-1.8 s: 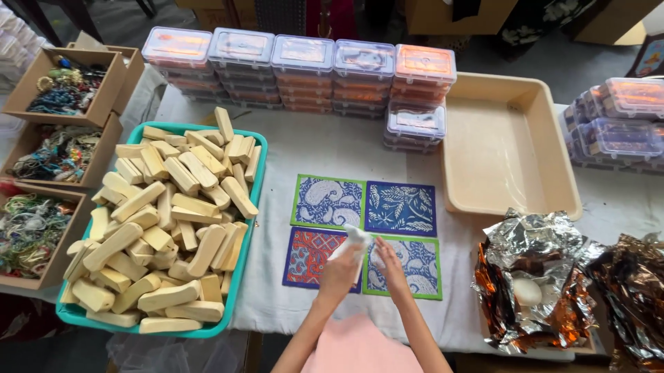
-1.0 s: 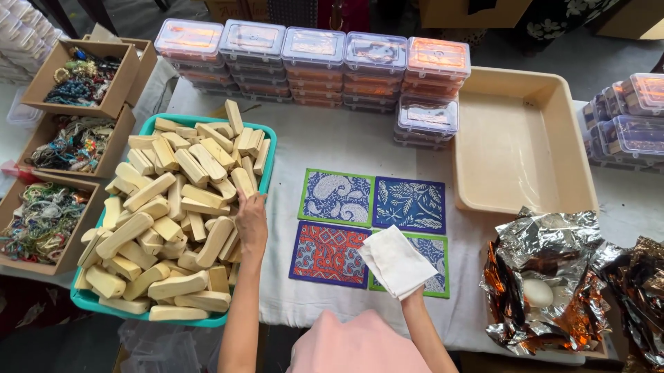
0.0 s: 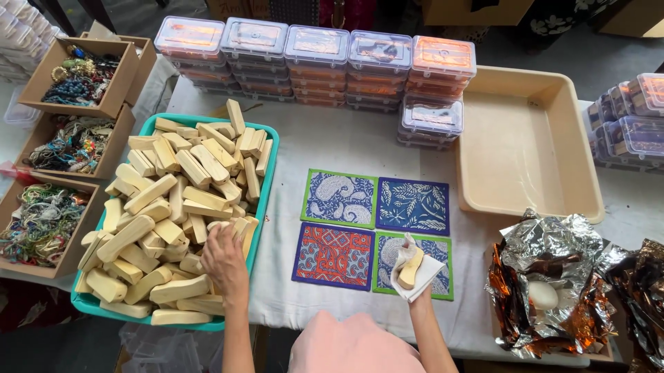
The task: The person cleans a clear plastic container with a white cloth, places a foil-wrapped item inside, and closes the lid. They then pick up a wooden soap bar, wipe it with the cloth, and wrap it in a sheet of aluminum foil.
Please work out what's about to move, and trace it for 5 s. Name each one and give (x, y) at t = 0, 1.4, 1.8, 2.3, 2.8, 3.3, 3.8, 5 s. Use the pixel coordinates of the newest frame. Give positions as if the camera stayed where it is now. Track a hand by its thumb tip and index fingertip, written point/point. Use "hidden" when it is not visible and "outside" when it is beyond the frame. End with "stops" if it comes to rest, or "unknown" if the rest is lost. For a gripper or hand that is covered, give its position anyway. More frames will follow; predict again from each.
white cloth: (417, 269) (404, 261) (393, 255) (386, 267) (408, 252) (378, 265) (405, 247) (408, 251)
pale wooden bar: (411, 267) (394, 243) (392, 262) (372, 258) (402, 272) (374, 242) (405, 272) (398, 269)
pale wooden bar: (219, 236) hidden (370, 250) stops
left hand: (240, 239)/(228, 221) (382, 258)/(373, 243) (394, 281)/(392, 270) (372, 249)/(373, 237) (405, 301)/(410, 278) (378, 267)/(354, 225) (396, 281)/(395, 270) (386, 271)/(390, 263)
right hand: (428, 252)/(409, 243) (415, 246)/(400, 234) (406, 245)/(386, 243) (393, 250)/(387, 248) (419, 238)/(400, 237) (387, 247)/(372, 249) (418, 246)/(405, 243) (418, 244)/(408, 243)

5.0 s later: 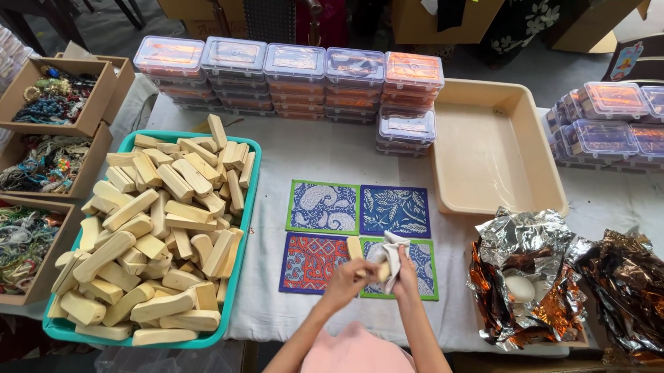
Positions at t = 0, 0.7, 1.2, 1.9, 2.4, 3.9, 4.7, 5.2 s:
white cloth: (392, 255) (364, 268) (371, 227) (360, 248) (362, 241) (405, 238) (382, 237) (360, 253)
pale wooden bar: (384, 271) (356, 242) (373, 246) (348, 240) (362, 243) (325, 223) stops
pale wooden bar: (355, 253) (355, 253) (355, 253) hidden hidden (355, 252) (384, 257) (349, 229)
left hand: (372, 274)/(375, 265) (360, 264)/(336, 225) (372, 267)/(364, 246) (346, 236)/(327, 212) (365, 258)/(352, 230) (365, 277)/(366, 258) (385, 282)/(382, 255) (363, 253)/(335, 217)
right hand: (402, 247)/(392, 247) (369, 250)/(362, 247) (382, 223)/(367, 224) (368, 230)/(356, 234) (376, 231)/(360, 228) (430, 239)/(412, 225) (400, 234)/(381, 230) (365, 239)/(357, 240)

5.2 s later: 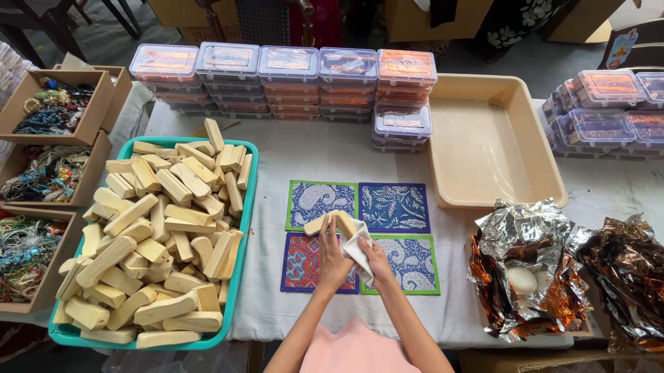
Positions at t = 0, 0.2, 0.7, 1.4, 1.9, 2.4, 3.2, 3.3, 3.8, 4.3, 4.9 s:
white cloth: (359, 251) (370, 248) (375, 236) (360, 247) (389, 241) (359, 246) (380, 241) (370, 239) (365, 245) (376, 238) (373, 237)
pale wooden bar: (347, 227) (353, 231) (378, 258) (347, 231) (392, 258) (357, 225) (382, 261) (375, 259) (352, 231) (379, 255) (362, 235)
left hand: (361, 251)/(331, 215) (359, 246)/(337, 214) (382, 281)/(365, 238) (366, 264)/(337, 216) (385, 276)/(386, 263) (362, 256)/(337, 224) (381, 286)/(384, 273) (378, 276)/(373, 254) (361, 250)/(340, 218) (384, 276)/(374, 245) (333, 243)/(319, 229)
right hand: (363, 237)/(355, 238) (373, 235)/(365, 238) (388, 234)/(377, 232) (357, 244)/(354, 241) (402, 236)/(389, 232) (368, 237)/(359, 238) (390, 238)/(375, 237) (383, 237)/(370, 237) (371, 238)/(364, 237) (389, 238)/(375, 237) (368, 250)/(371, 231)

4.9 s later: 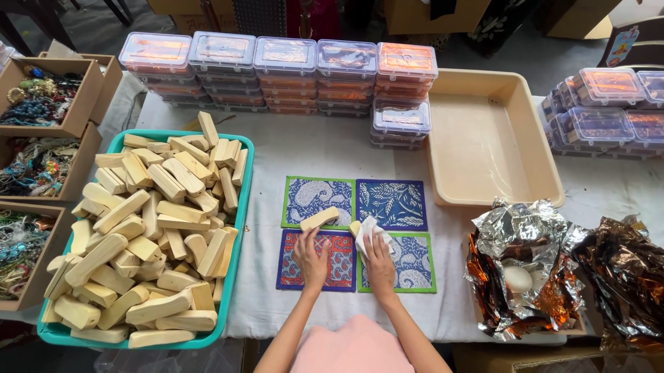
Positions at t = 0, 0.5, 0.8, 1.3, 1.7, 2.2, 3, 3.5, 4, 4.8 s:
white cloth: (370, 236) (394, 239) (380, 238) (358, 253) (372, 248) (348, 231) (264, 230) stops
pale wooden bar: (319, 219) (329, 217) (379, 261) (361, 233) (350, 239) (350, 239) (351, 238) (351, 238) (351, 238) (345, 243)
pale wooden bar: (359, 234) (363, 238) (363, 238) (363, 238) (363, 238) (363, 238) (366, 241) (391, 233) (381, 233) (372, 237)
left hand: (330, 242)/(315, 228) (333, 231)/(325, 221) (379, 272)/(373, 259) (362, 258)/(348, 236) (354, 257)/(344, 241) (349, 249)/(345, 242) (300, 255)/(293, 246) (357, 295)/(354, 258) (357, 290)/(354, 260) (345, 255)/(341, 243)
right hand: (365, 249)/(369, 230) (413, 237)/(397, 226) (394, 236)/(388, 228) (370, 242)/(360, 240) (378, 245)/(380, 237) (358, 247)/(346, 237) (370, 253)/(374, 237) (392, 244)/(396, 236) (384, 244)/(389, 235) (375, 250)/(385, 238)

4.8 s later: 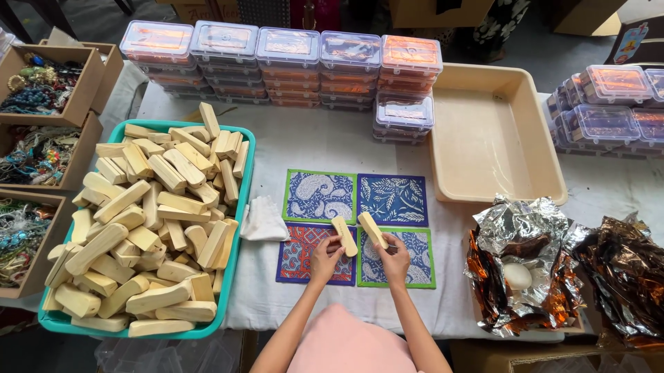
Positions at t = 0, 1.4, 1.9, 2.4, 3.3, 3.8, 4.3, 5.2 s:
pale wooden bar: (344, 236) (328, 234) (344, 231) (365, 237) (357, 236) stops
pale wooden bar: (372, 231) (362, 232) (353, 231) (365, 242) (357, 241) stops
left hand: (344, 248)/(340, 237) (328, 236)/(330, 234) (352, 238)/(340, 227) (360, 248)/(357, 220) (344, 247)/(349, 226) (346, 245)/(351, 224) (343, 246)/(351, 225) (365, 286)/(359, 251)
right hand: (375, 244)/(385, 233) (362, 244)/(370, 228) (353, 251)/(356, 237) (391, 231)/(396, 219) (367, 246)/(363, 226) (370, 246)/(365, 223) (371, 247)/(367, 226) (421, 251)/(431, 237)

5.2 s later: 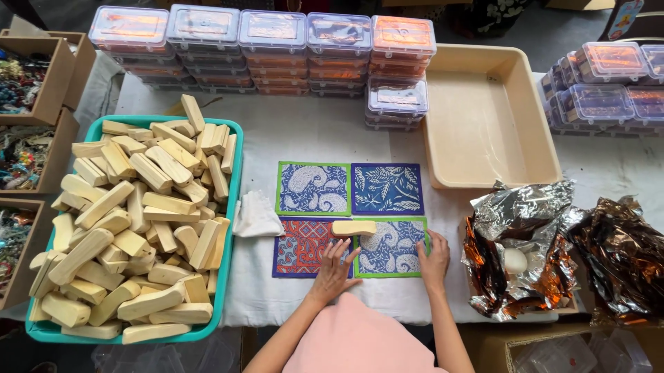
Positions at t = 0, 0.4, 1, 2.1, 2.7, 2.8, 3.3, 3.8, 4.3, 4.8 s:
silver foil sheet: (522, 214) (522, 214) (522, 214) (518, 211) (523, 208) (524, 205) (530, 218) (530, 221) (540, 215) (538, 214)
left hand: (362, 282)/(355, 247) (364, 276)/(354, 240) (342, 238)/(347, 218) (340, 245)/(327, 221) (338, 243)/(326, 221) stops
right hand: (418, 243)/(428, 229) (388, 238)/(400, 218) (367, 236)/(364, 217) (527, 219)/(532, 196) (501, 209)/(494, 193) (493, 208)/(480, 184) (520, 227)/(519, 220) (541, 210)/(539, 207) (533, 211)/(542, 194) (518, 270)/(518, 261)

